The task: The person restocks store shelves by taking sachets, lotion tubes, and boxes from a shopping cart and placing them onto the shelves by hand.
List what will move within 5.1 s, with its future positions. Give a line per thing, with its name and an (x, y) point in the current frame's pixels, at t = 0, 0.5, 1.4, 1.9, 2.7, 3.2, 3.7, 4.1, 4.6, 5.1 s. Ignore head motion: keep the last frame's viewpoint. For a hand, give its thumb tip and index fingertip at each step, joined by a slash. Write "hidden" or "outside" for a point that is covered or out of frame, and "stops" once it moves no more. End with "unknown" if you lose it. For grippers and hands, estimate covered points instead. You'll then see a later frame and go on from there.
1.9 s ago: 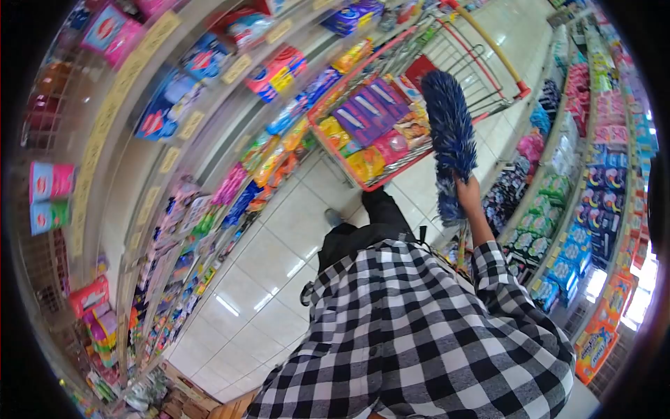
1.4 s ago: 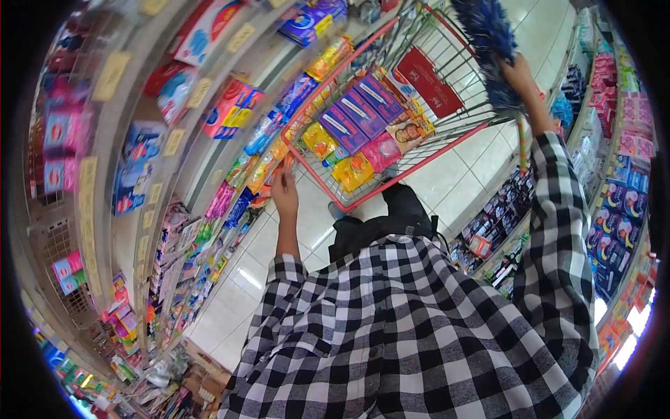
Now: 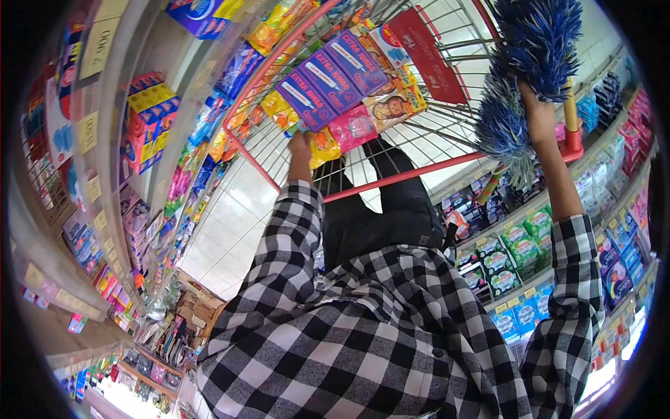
blue feather duster: (523, 79) (521, 76) (524, 43) (472, 86) (405, 141) stops
blue-green Autan lotion tube with blue cap: (294, 129) (297, 128) (306, 140) (205, 214) (172, 352) (155, 376) (124, 414) hidden hidden hidden
left hand: (296, 128)/(300, 128) (294, 125)/(298, 125) (305, 152)/(307, 146) (194, 242)/(203, 228) (147, 363)/(167, 351) (156, 394)/(144, 379) outside/(120, 413) unknown
right hand: (519, 84)/(519, 73) (518, 77)/(520, 68) (513, 72)/(515, 61) (458, 141)/(476, 126) (205, 335)/(192, 316) (166, 387)/(162, 382) (168, 380)/(161, 369) (202, 366)/(199, 359) (202, 364)/(200, 354) (200, 363)/(199, 354)

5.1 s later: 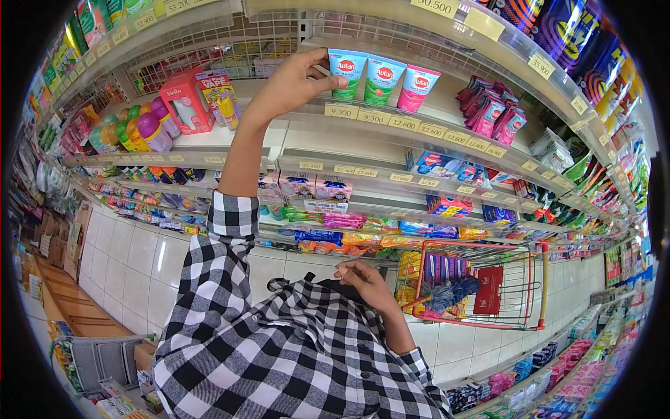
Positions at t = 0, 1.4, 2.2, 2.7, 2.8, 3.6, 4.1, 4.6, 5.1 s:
blue feather duster: (448, 294) (448, 294) (485, 293) (500, 294) (501, 295) (502, 290) (502, 290) (502, 290) hidden
blue-green Autan lotion tube with blue cap: (345, 74) (396, 87) stops
purple Extra Jumbo candle box: (430, 268) (430, 268) (430, 268) (430, 268) (458, 273) (465, 265) (520, 260) (510, 250) (435, 256)
left hand: (348, 83)/(346, 66) (418, 285)/(431, 272) (408, 276)/(406, 272) (423, 292)/(423, 286) (427, 288)/(422, 283) (442, 283)/(436, 281) (476, 288)/(470, 291) (466, 265)/(462, 266) (407, 257)/(410, 259)
right hand: (344, 272)/(339, 269) (422, 270)/(403, 258) (462, 312)/(453, 314) (494, 336)/(482, 342) (497, 336)/(486, 342) (493, 340)/(485, 339) (494, 294)/(480, 295) (479, 260)/(473, 255) (448, 250)/(456, 234)

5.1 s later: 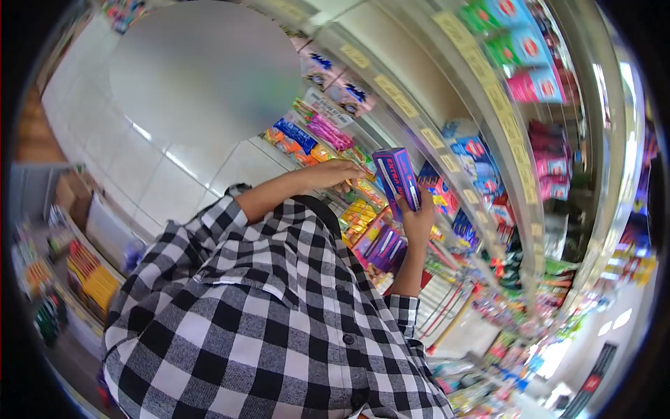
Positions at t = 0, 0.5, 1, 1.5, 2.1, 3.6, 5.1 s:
purple Extra Jumbo candle box: (397, 182) (385, 134) (389, 131) (393, 134) (392, 134) (394, 135) hidden
left hand: (360, 172)/(360, 179) (254, 127)/(256, 125) (214, 190)/(214, 198) (209, 205)/(211, 208) (212, 199)/(214, 200) (208, 197)/(208, 200) (355, 219)/(349, 205)
right hand: (401, 197)/(418, 187) (386, 156)/(405, 145) (393, 144)/(409, 137) (403, 147)/(415, 141) (400, 143)/(410, 135) (397, 142)/(413, 137) (374, 269)/(387, 273)

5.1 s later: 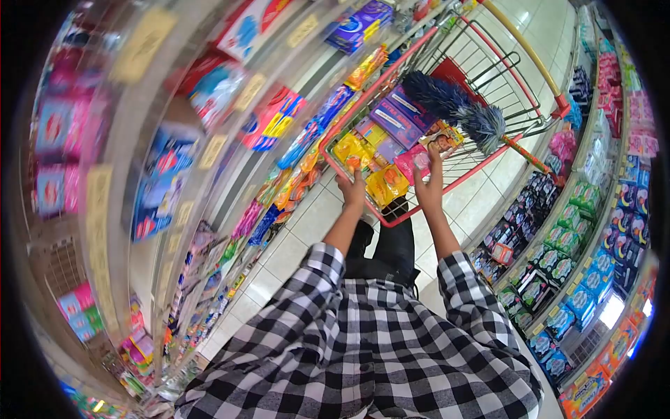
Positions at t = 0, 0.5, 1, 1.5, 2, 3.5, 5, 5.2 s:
purple Extra Jumbo candle box: (396, 122) (392, 136) (386, 133) (402, 151) (329, 223) (235, 214) (228, 176) (231, 173)
left hand: (356, 169)/(343, 170) (349, 186)/(340, 184) (347, 188)/(340, 186) (355, 183)/(344, 180) (290, 236)/(305, 223) (262, 270)/(259, 250) (325, 279)/(331, 279) (317, 278)/(324, 278)
right hand: (417, 167)/(430, 146) (401, 142)/(411, 148) (390, 139)/(400, 144) (422, 170)/(424, 166) (356, 239)/(360, 220) (239, 236)/(221, 230) (224, 188)/(216, 180) (226, 182)/(219, 173)

